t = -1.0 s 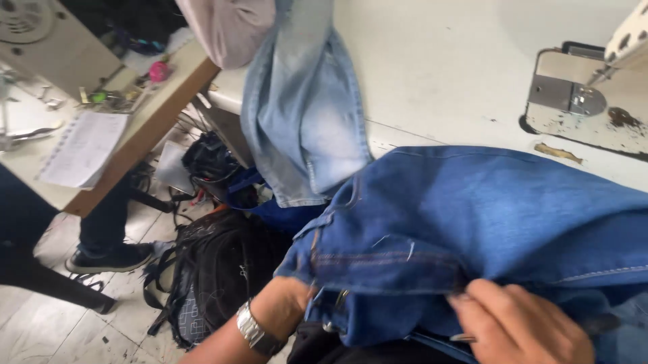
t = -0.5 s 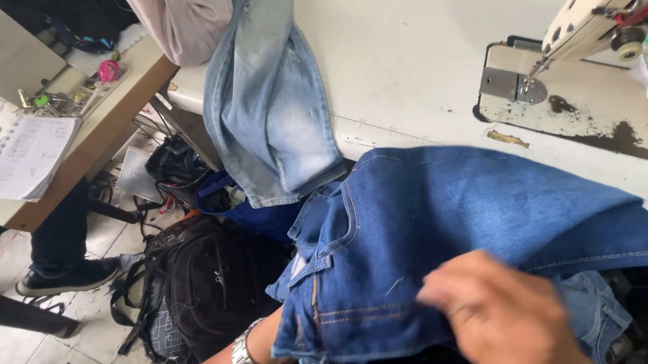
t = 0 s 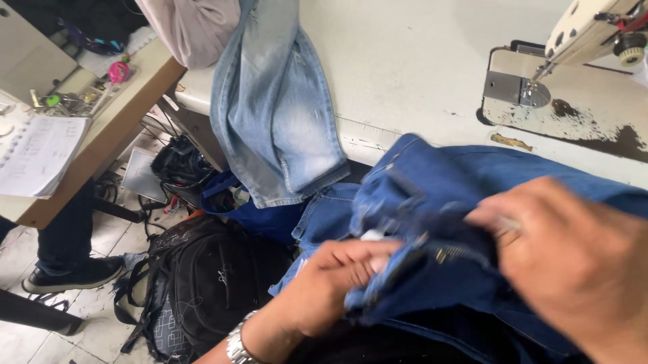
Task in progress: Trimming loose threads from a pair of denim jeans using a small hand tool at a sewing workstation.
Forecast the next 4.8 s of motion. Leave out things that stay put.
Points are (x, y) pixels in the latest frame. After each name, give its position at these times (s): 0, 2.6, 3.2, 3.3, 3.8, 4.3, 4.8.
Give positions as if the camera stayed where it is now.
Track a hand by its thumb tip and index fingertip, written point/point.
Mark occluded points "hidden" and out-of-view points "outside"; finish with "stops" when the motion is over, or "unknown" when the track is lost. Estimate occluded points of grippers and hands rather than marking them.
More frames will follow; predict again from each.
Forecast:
dark blue denim jeans: (446, 233) (415, 83) (410, 95) (411, 96) (401, 92) (369, 85) (372, 88)
left hand: (375, 276)/(399, 272) (377, 80)/(374, 88) (383, 59)/(377, 74) (379, 51)/(373, 66) (397, 97)/(386, 75) (396, 102)/(384, 93) (401, 92)/(401, 88)

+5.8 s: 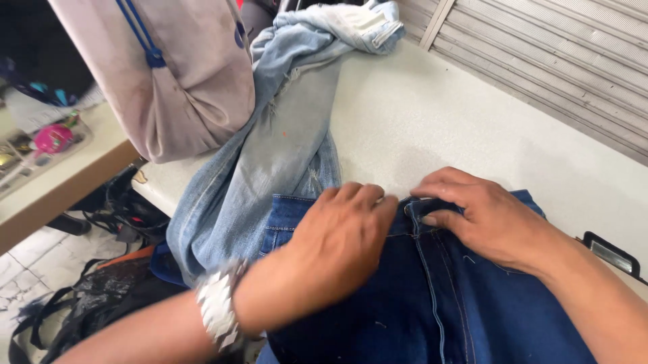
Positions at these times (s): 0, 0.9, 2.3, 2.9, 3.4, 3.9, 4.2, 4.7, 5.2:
dark blue denim jeans: (425, 283) outside outside outside outside outside outside outside outside
left hand: (384, 227)/(392, 224) outside outside outside outside outside outside outside outside
right hand: (425, 216)/(411, 199) outside outside outside outside outside outside outside unknown

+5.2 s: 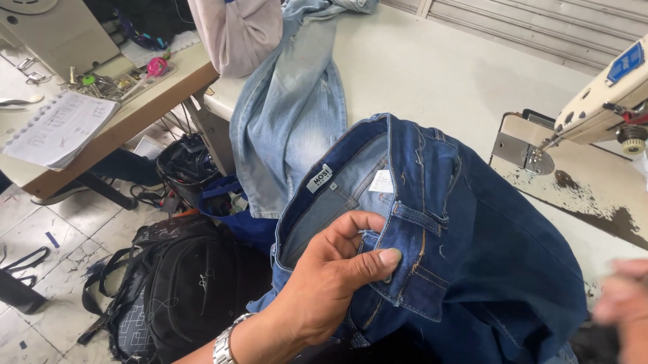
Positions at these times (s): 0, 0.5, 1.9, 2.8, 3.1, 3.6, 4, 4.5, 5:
dark blue denim jeans: (430, 233) (424, 225) (418, 227) (418, 228) (420, 237) (422, 239) (425, 240) (427, 242) (432, 244)
small metal thread-picking tool: hidden (489, 301) (448, 293) (448, 298) (455, 310) (462, 311) (458, 309) (461, 313) (458, 317)
left hand: (394, 256)/(385, 229) (402, 263)/(389, 239) (406, 275)/(392, 252) (410, 284)/(397, 258) (411, 285)/(399, 254) (415, 286)/(403, 256) (419, 291)/(407, 263) (422, 300)/(408, 270) (424, 306)/(406, 278)

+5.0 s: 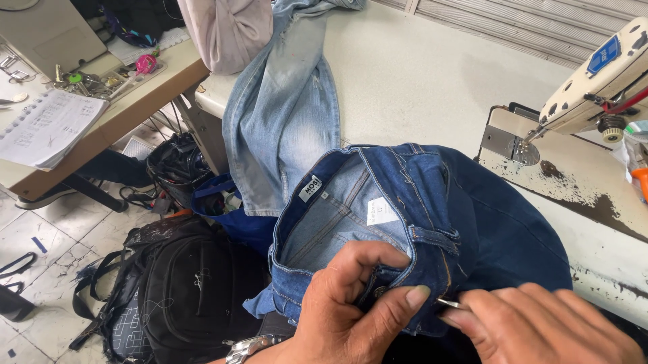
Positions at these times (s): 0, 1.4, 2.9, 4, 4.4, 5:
dark blue denim jeans: (425, 233) (427, 236) (421, 246) (465, 229) (456, 297) (488, 298)
left hand: (418, 293)/(401, 267) (418, 282)/(405, 256) (368, 275)/(376, 249) (330, 276)/(323, 255) (411, 294)/(413, 242) (457, 281)/(453, 257)
right hand: (446, 308)/(468, 301) (439, 319)/(457, 307) unknown

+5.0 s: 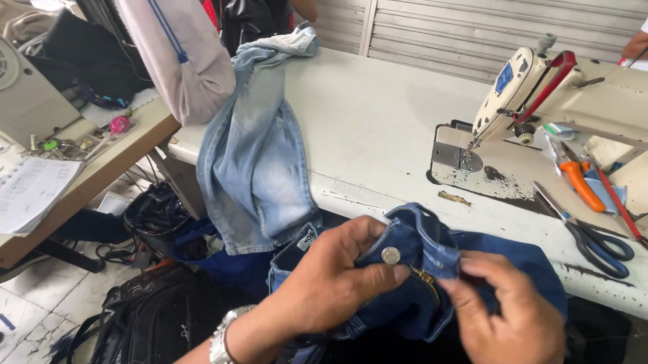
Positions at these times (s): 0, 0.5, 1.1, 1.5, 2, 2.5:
left hand: (406, 271)/(402, 253) (400, 271)/(396, 245) (416, 311)/(415, 278) (414, 315)/(428, 296) (403, 306)/(402, 281) (384, 257)/(381, 223)
right hand: (434, 280)/(454, 264) (433, 288)/(429, 278) (425, 312)/(435, 322) (431, 324)/(451, 325) (421, 319)/(443, 317) (420, 297)/(443, 241)

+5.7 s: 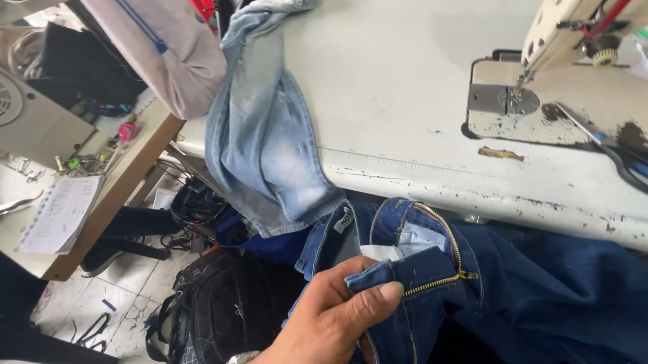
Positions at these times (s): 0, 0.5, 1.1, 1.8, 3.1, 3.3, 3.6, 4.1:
dark blue denim jeans: (456, 278) (455, 287) (458, 291) (475, 290) (479, 293) (471, 302) (474, 307) (480, 307)
red-handled craft knife: hidden (430, 326) (435, 337) (431, 346) hidden hidden hidden outside
left hand: (404, 283)/(413, 284) (393, 301)/(396, 311) (412, 329)/(417, 322) (416, 329)/(420, 330) (438, 361)/(433, 360) outside outside outside
right hand: (608, 223)/(587, 245) (451, 351)/(436, 310) outside/(440, 317) outside/(437, 317) outside outside outside outside

